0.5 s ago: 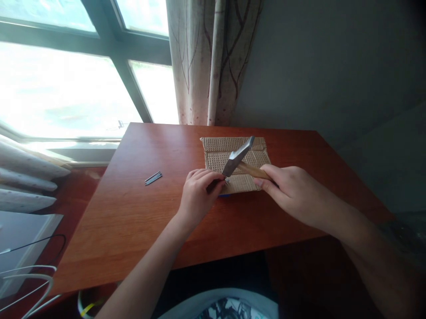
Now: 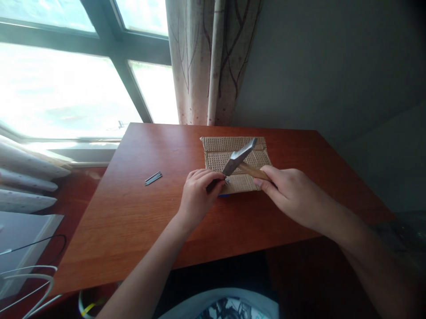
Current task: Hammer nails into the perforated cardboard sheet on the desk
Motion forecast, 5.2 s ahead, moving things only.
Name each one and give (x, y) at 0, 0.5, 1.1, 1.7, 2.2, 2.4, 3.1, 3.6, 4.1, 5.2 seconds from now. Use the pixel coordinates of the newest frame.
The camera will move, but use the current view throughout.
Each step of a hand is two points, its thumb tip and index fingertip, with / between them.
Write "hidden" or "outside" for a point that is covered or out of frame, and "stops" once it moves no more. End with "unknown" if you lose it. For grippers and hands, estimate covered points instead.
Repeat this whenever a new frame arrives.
wooden-handled hammer: (256, 174) (254, 175) (254, 178) (254, 175) (250, 178) (251, 177) (343, 148) (332, 145) (329, 146) (329, 148)
left hand: (222, 181)/(223, 181) (223, 181)/(223, 181) (222, 182)/(223, 181) (224, 186)/(223, 174) (225, 186)/(223, 175) (225, 186)/(224, 175) (224, 185)/(223, 175) (218, 180)/(217, 170) (158, 179)/(155, 180) (157, 180)/(157, 179)
right hand: (256, 181)/(269, 190) (257, 181)/(267, 190) (255, 184)/(264, 193) (255, 182)/(264, 191) (253, 184)/(260, 191) (253, 184)/(260, 191) (311, 135)/(308, 157) (307, 137)/(306, 155) (306, 138)/(306, 157) (306, 140)/(308, 158)

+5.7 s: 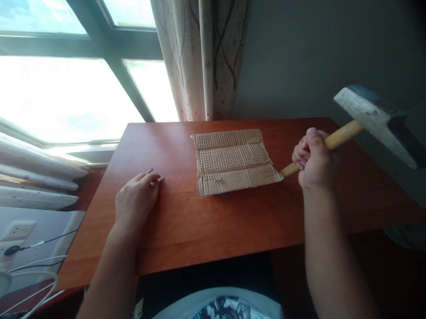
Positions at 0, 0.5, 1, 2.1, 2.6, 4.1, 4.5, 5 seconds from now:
wooden-handled hammer: (338, 138) (338, 140) (336, 141) (341, 141) (341, 142) (246, 172) stops
steel nail: (160, 180) (173, 179) (209, 175) (210, 174) (211, 175) (217, 176) stops
left hand: (158, 180)/(159, 179) (174, 183)/(173, 181) (207, 178)/(208, 178) (208, 177)/(209, 175) (209, 178)/(211, 177) (213, 180)/(214, 181) (213, 180)/(214, 181) (210, 184)/(213, 175)
right hand: (308, 130)/(309, 152) (308, 131)/(309, 154) (306, 133)/(310, 155) (310, 132)/(311, 155) (310, 133)/(312, 156) (245, 180)/(261, 192) stops

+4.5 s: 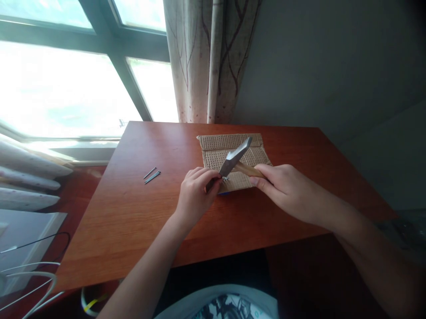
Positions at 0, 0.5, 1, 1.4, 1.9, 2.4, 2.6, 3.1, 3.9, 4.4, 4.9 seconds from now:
wooden-handled hammer: (252, 172) (253, 172) (253, 169) (249, 174) (246, 176) (249, 176) (248, 177) (344, 150) (340, 146) (336, 150) (341, 150)
left hand: (220, 179)/(221, 180) (217, 183)/(221, 175) (219, 186)/(221, 176) (219, 186)/(221, 176) (219, 186)/(221, 178) (219, 186)/(222, 177) (219, 186)/(221, 177) (219, 186)/(223, 176) (220, 184)/(221, 173) (171, 170)/(168, 161) (153, 171)/(151, 174)
right hand: (253, 179)/(266, 190) (252, 180)/(266, 192) (251, 177)/(266, 189) (248, 180)/(261, 191) (246, 182)/(257, 192) (247, 182)/(260, 193) (248, 181)/(258, 192) (314, 139)/(310, 159) (318, 137)/(316, 160) (313, 140)/(314, 164) (318, 139)/(319, 163)

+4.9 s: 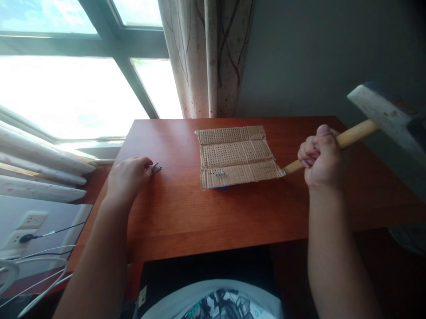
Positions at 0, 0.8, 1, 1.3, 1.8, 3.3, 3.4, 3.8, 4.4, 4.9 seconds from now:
wooden-handled hammer: (350, 136) (357, 142) (363, 144) (363, 143) (363, 143) hidden hidden (256, 156) (244, 163) (243, 166)
steel nail: (153, 167) (197, 166) (208, 168) (209, 167) (210, 167) (213, 168) (213, 168) (212, 169) (212, 171) (211, 172)
left hand: (153, 167)/(153, 169) (202, 174)/(197, 170) (209, 174)/(207, 171) (209, 172)/(209, 170) (210, 172)/(209, 170) (211, 172)/(212, 172) stops
right hand: (321, 125)/(324, 154) (325, 129)/(328, 158) (331, 130)/(334, 160) stops

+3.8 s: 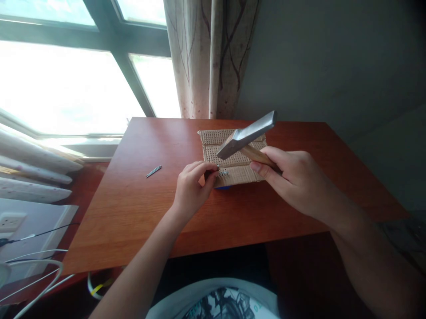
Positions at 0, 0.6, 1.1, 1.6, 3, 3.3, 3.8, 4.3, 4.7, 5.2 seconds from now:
wooden-handled hammer: (262, 158) (248, 164) (247, 167) (251, 161) (243, 171) (266, 157) (291, 165) (289, 168) stops
left hand: (215, 172)/(217, 172) (215, 173)/(217, 173) (214, 174)/(216, 174) (215, 179)/(216, 173) (215, 179)/(217, 172) (216, 179)/(217, 173) (202, 168)/(204, 159) (215, 154)/(219, 147) (209, 161)/(215, 152) (206, 161)/(211, 153)
right hand: (251, 166)/(270, 177) (244, 170)/(261, 178) (244, 173)/(259, 182) (246, 169)/(264, 177) (243, 176)/(252, 183) (258, 161)/(272, 171) (272, 155)/(277, 160) (269, 161)/(279, 166) stops

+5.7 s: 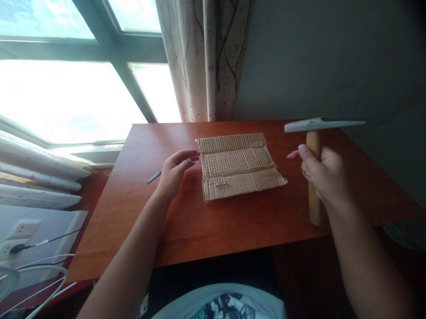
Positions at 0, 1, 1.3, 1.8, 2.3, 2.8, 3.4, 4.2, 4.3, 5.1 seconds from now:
wooden-handled hammer: (305, 161) (342, 132) (344, 135) (342, 134) (345, 137) (339, 137) (337, 138) (332, 136) (322, 133) (249, 165)
steel nail: hidden (155, 177) (155, 177) (160, 178) (175, 181) (211, 180) stops
left hand: (195, 162)/(197, 154) (156, 177)/(154, 176) (156, 177)/(155, 179) (159, 179)/(157, 183) (173, 185)/(174, 186) (211, 183)/(210, 181) (209, 183)/(210, 182) (211, 184)/(213, 183) stops

